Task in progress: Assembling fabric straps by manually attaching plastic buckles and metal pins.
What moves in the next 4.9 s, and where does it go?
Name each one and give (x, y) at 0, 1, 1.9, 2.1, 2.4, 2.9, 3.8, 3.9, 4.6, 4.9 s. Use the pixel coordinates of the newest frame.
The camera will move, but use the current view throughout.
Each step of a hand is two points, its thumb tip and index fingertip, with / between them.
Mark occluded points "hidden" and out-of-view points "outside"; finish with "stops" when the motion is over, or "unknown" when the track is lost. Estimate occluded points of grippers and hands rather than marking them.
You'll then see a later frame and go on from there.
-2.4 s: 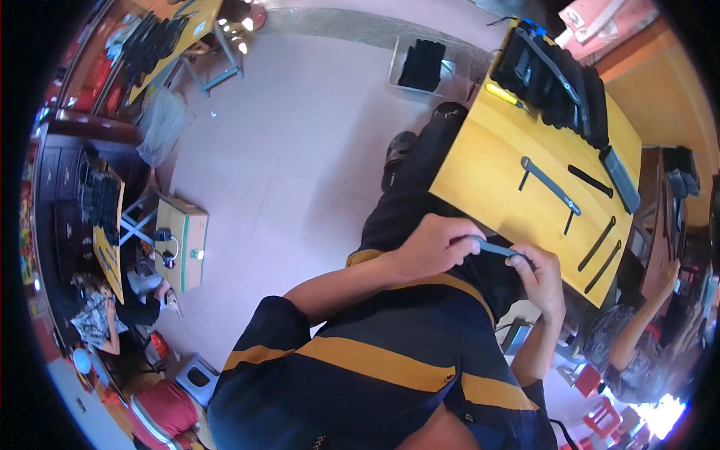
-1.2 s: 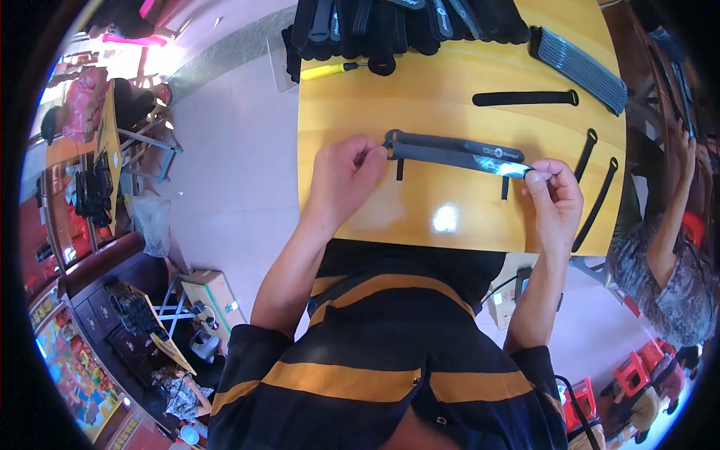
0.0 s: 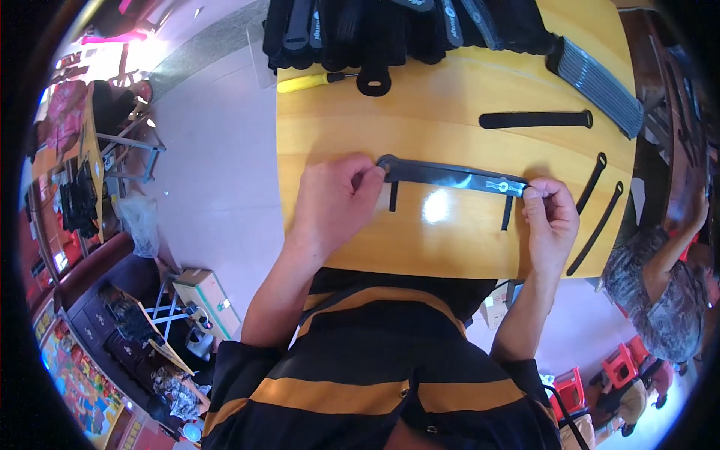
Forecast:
left hand: (377, 172)/(367, 185) (377, 170)/(367, 181) (392, 217)/(409, 175) (402, 218)/(416, 175) (405, 222)/(415, 175) (404, 227)/(412, 171) (409, 213)/(403, 161) (410, 213)/(404, 160) (404, 213)/(399, 162) (388, 202)/(378, 161)
right hand: (528, 190)/(532, 184) (524, 184)/(527, 183) (448, 208)/(464, 171) (418, 213)/(442, 163) (417, 217)/(448, 165) unknown

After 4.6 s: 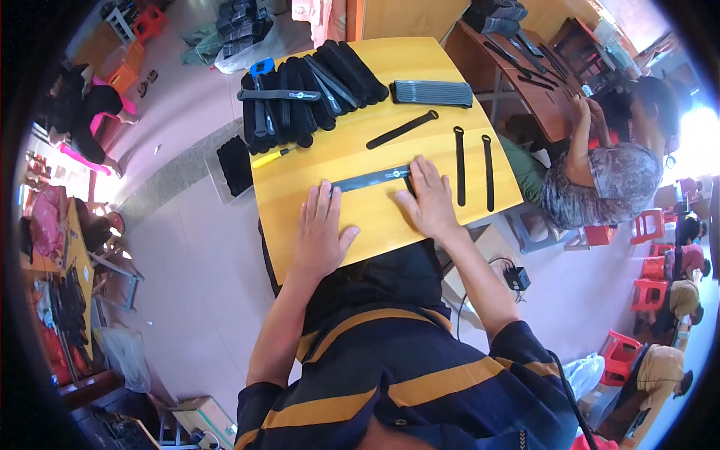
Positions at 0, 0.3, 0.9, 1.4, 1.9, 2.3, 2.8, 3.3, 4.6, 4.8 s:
black hook-and-loop strap with buckle: (403, 129) (399, 131) (406, 135) (402, 152) (378, 211) (373, 219) (374, 219) (380, 221) (369, 189) (368, 189)
left hand: (350, 229)/(333, 191) (336, 222)/(320, 192) (336, 220)/(323, 193) (355, 232)/(343, 199) (365, 257)/(367, 239) (372, 265)/(366, 245) (347, 246)/(347, 234) (326, 228)/(328, 233) (321, 204)/(317, 209) (320, 205)/(318, 210)
right hand: (397, 192)/(416, 160) (404, 132)/(402, 116) (404, 135)/(407, 128) (404, 149)/(396, 143) (388, 202)/(380, 190) (392, 211)/(389, 204) (397, 218)/(400, 211) (417, 220)/(420, 215) (418, 174)/(420, 183) (418, 175)/(420, 184)

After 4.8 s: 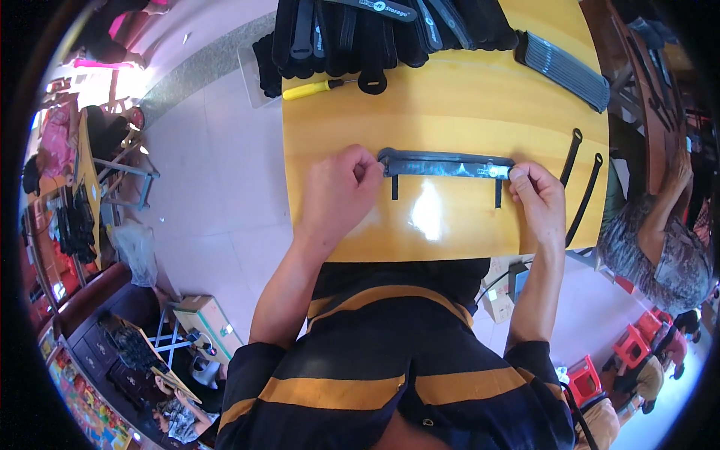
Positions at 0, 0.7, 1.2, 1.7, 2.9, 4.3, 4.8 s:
left hand: (376, 167)/(371, 171) (376, 167)/(371, 171) (377, 165)/(370, 168) (378, 165)/(372, 168) (374, 162)/(367, 169) (404, 206)/(391, 150) (410, 197)/(398, 142)
right hand: (513, 169)/(509, 179) (512, 170)/(509, 178) (510, 171)/(509, 177) (513, 171)/(511, 178) (510, 166)/(511, 174) (460, 204)/(483, 148) (396, 229)/(412, 164)

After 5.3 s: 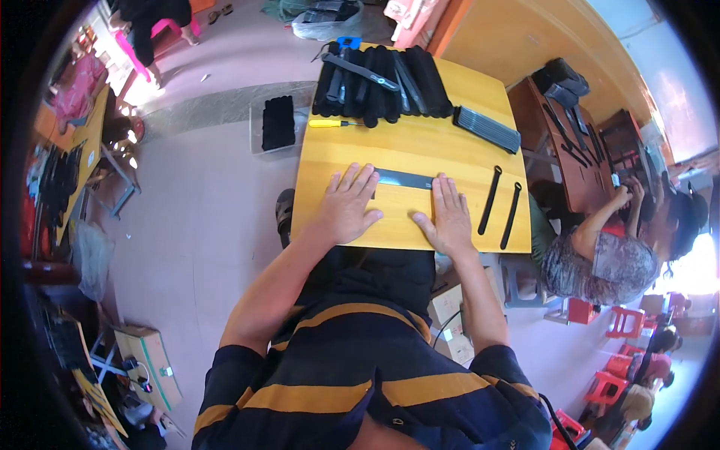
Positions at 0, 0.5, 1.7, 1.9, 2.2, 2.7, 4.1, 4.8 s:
black hook-and-loop strap with buckle: (489, 200) (487, 199) (380, 220) (383, 218) (405, 213) (400, 211) (405, 194) (404, 200)
left hand: (377, 213)/(373, 175) (374, 214)/(369, 170) (364, 218)/(364, 210) (353, 213)/(351, 214) (350, 205)/(354, 208) (356, 197)/(358, 202) (359, 185)/(353, 192) (358, 185)/(353, 195)
right hand: (412, 215)/(439, 180) (482, 189)/(499, 185) (391, 224)/(393, 221) (401, 227)/(404, 223) (444, 221)/(445, 224) (440, 216)/(439, 218) (454, 196)/(451, 199) (453, 197)/(451, 202)

